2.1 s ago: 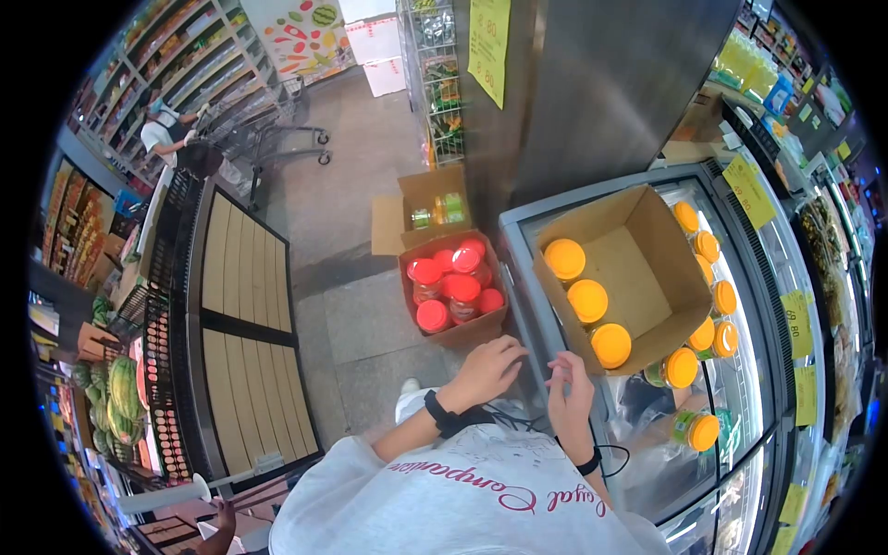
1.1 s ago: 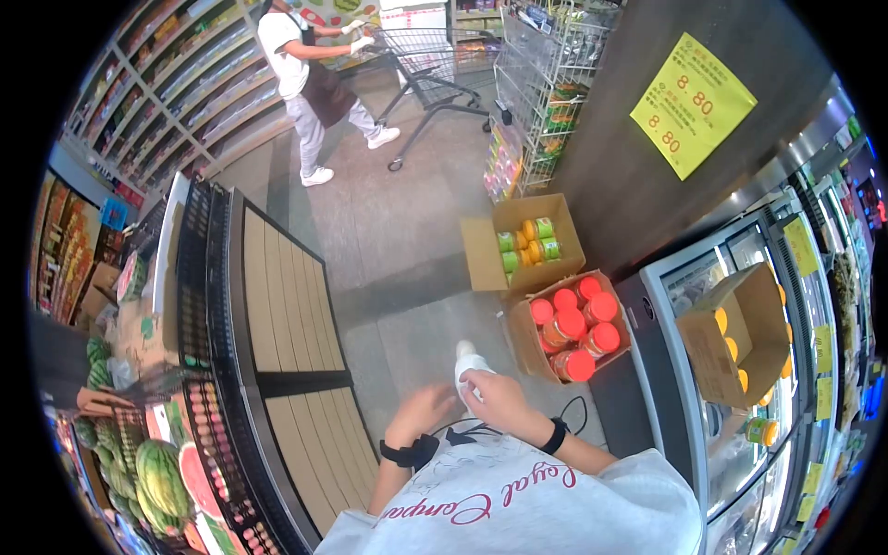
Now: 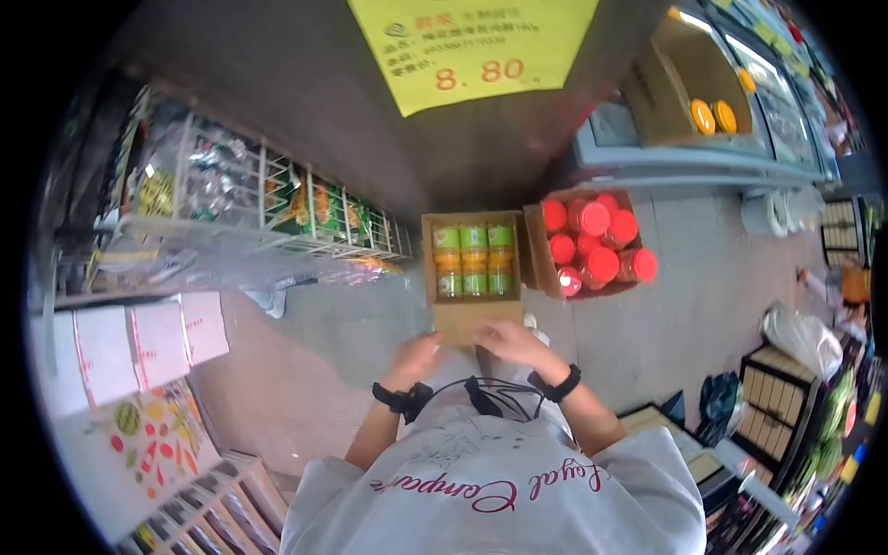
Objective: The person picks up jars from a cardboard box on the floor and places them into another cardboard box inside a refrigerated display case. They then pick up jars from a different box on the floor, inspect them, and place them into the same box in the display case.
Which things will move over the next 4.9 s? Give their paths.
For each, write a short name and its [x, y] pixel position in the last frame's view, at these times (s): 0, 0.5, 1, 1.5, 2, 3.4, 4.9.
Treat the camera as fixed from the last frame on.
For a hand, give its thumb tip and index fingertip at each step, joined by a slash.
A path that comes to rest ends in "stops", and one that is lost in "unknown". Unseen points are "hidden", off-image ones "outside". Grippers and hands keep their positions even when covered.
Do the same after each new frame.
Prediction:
orange-lidded jar with green label: [473, 240] [473, 240] [477, 239] [476, 253] [476, 327] [796, 371] [733, 79]
left hand: [447, 352]/[442, 339] [455, 312]/[458, 309] [458, 254]/[460, 256] [460, 256]/[454, 261] [466, 305]/[468, 294] [797, 378]/[816, 350] [753, 135]/[751, 137]
right hand: [478, 339]/[476, 332] [491, 288]/[485, 284] [475, 256]/[477, 258] [469, 264]/[476, 265] [481, 352]/[504, 328] [794, 391]/[786, 371] [738, 96]/[736, 63]

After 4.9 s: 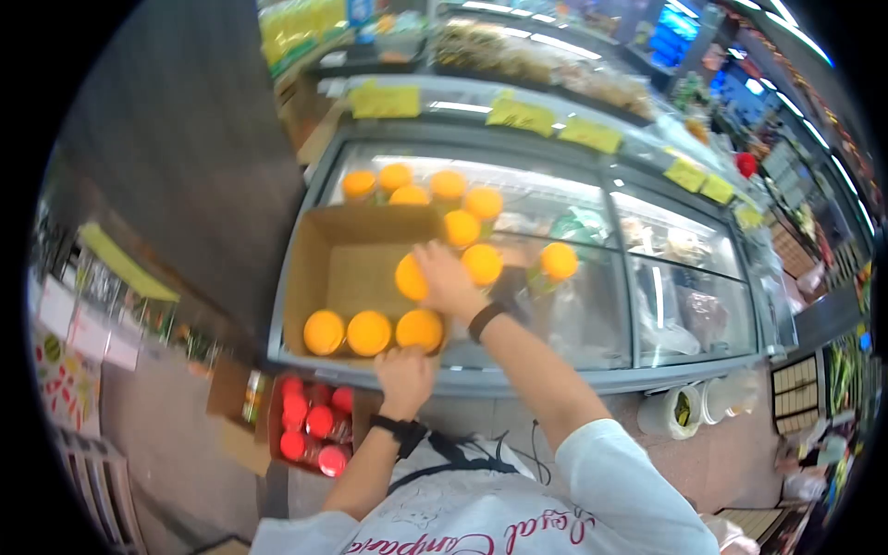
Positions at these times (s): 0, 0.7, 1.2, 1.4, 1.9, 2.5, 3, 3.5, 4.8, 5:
orange-lidded jar with green label: [416, 276] [415, 282] [412, 285] [413, 284] [413, 284] [411, 291] [406, 309] stops
left hand: [423, 359]/[417, 362] [432, 347]/[425, 347] [430, 351]/[423, 347] [430, 351]/[422, 347] [433, 354]/[424, 351] [427, 471]/[414, 459] outside outside [193, 547]/[191, 541] [163, 529]/[162, 523]
right hand: [421, 301]/[420, 251] [417, 300]/[425, 261] [410, 304]/[418, 261] [409, 303]/[418, 260] [409, 305]/[423, 267] [408, 292]/[414, 268] outside unknown

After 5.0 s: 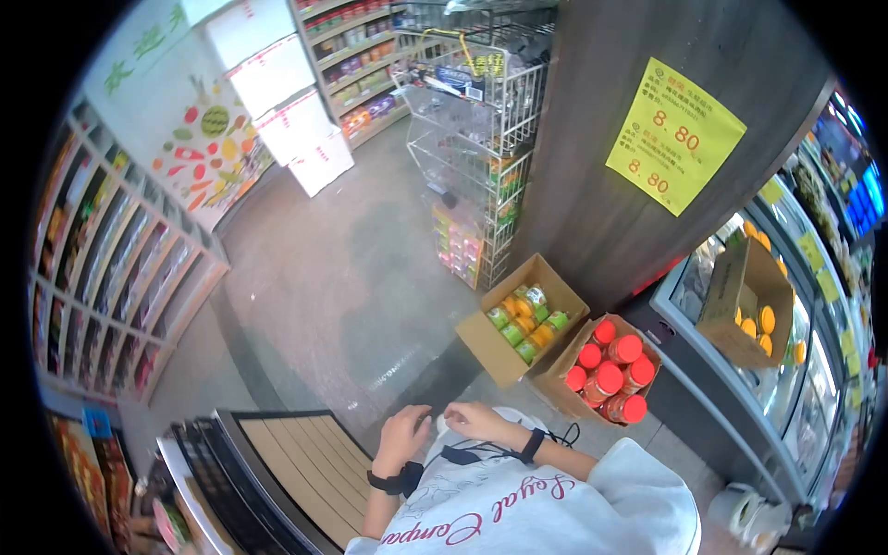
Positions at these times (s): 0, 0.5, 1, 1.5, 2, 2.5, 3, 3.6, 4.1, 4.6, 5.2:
orange-lidded jar with green label: [533, 298] [533, 298] [533, 298] [533, 298] [528, 307] [523, 336] [515, 545] outside outside [756, 508] [804, 344]
left hand: [429, 420]/[431, 411] [468, 338]/[470, 336] [517, 312]/[507, 317] [535, 306]/[531, 301] [523, 307]/[518, 314] [504, 325]/[513, 341] [493, 492]/[528, 493] [628, 547]/[631, 548] outside/[723, 549] [753, 508]/[762, 483] [794, 349]/[792, 325]
right hand: [450, 424]/[452, 419] [488, 332]/[485, 337] [516, 330]/[511, 331] [532, 311]/[533, 316] [527, 315]/[518, 322] [494, 344]/[508, 347] [485, 554]/outside outside outside [769, 519]/[770, 509] [822, 352]/[824, 339]

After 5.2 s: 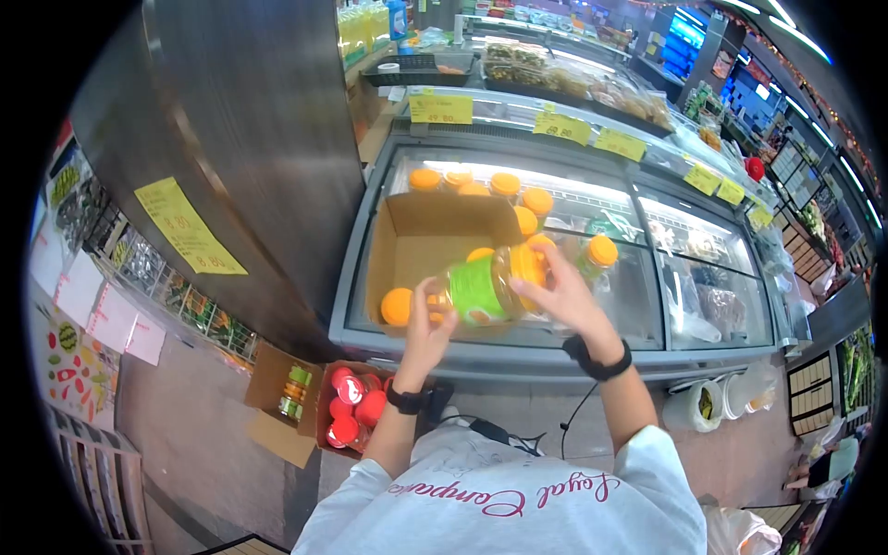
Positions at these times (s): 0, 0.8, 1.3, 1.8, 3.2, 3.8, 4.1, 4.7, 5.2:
orange-lidded jar with green label: [488, 287] [438, 265] [444, 270] stops
left hand: [457, 314]/[436, 281] [434, 309]/[432, 297] [447, 320]/[450, 303] [561, 366]/[557, 355] outside [264, 547]/[265, 543] [234, 524]/[236, 520] [226, 463]/[230, 460] [275, 429]/[278, 431]
right hand: [512, 287]/[528, 252] [428, 278]/[442, 248] [453, 271]/[468, 273] [558, 344]/[545, 341] outside [296, 502]/[304, 498] [280, 501]/[288, 499] [271, 452]/[275, 454] [287, 406]/[295, 409]

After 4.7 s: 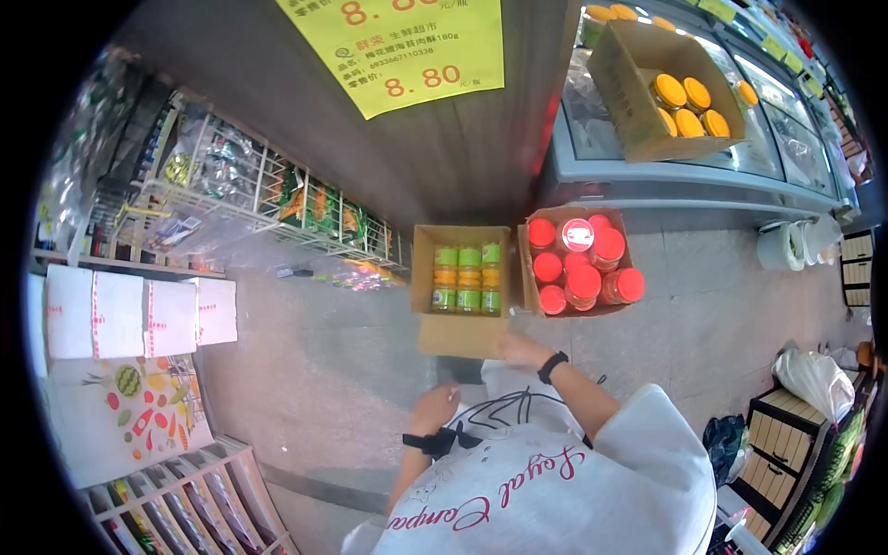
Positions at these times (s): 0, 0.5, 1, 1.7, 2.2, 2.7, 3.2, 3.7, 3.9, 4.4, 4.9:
orange-lidded jar with green label: [491, 258] [491, 258] [493, 257] [445, 322] [569, 386] [765, 366] [792, 266] [797, 177] [787, 125] [685, 56] [635, 80]
left hand: [457, 395]/[456, 389] [465, 325]/[465, 326] [478, 267]/[479, 268] [438, 306]/[433, 311] [569, 358]/[573, 355] [759, 339]/[751, 330] [793, 239]/[781, 243] [785, 188]/[769, 180] [763, 178]/[764, 189] [721, 129]/[710, 118] [713, 125]/[702, 121]
right hand: [500, 350]/[502, 351] [479, 289]/[486, 290] [481, 262]/[491, 264] [441, 338]/[467, 328] [588, 426]/[618, 395] [786, 404]/[811, 371] [813, 276]/[816, 254] [814, 170]/[807, 149] [808, 121]/[797, 100] [704, 56]/[693, 31] [648, 88]/[636, 56]

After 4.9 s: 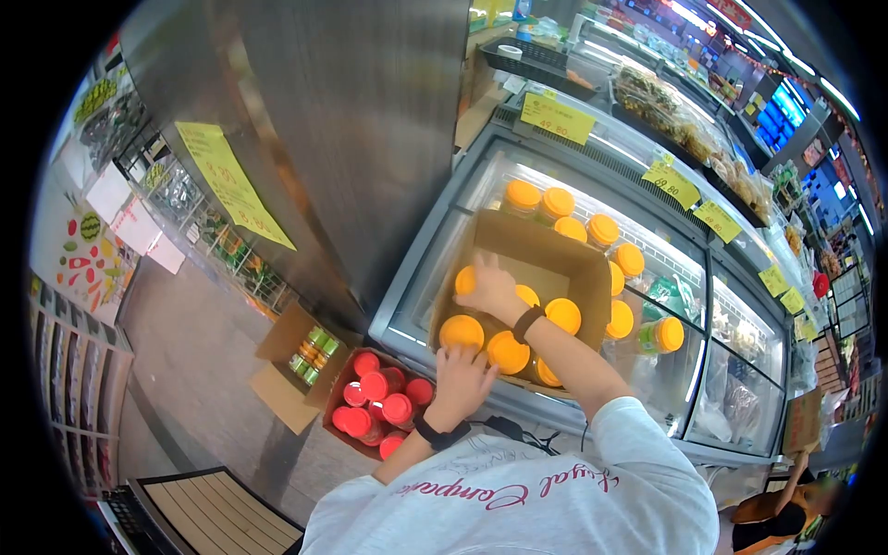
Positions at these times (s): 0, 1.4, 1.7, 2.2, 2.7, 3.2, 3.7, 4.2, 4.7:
left hand: [495, 368]/[486, 358] [552, 463]/[541, 468] [553, 480]/[565, 473] [485, 406]/[490, 393] [494, 336]/[491, 305] [493, 339]/[494, 307] [494, 341]/[492, 308] stops
right hand: [460, 298]/[479, 259] [630, 454]/[625, 444] [625, 464]/[624, 453] [601, 379]/[605, 362] [514, 331]/[508, 288] [518, 329]/[514, 289] [528, 302]/[526, 286] [644, 371]/[641, 354] [732, 552]/[757, 540]

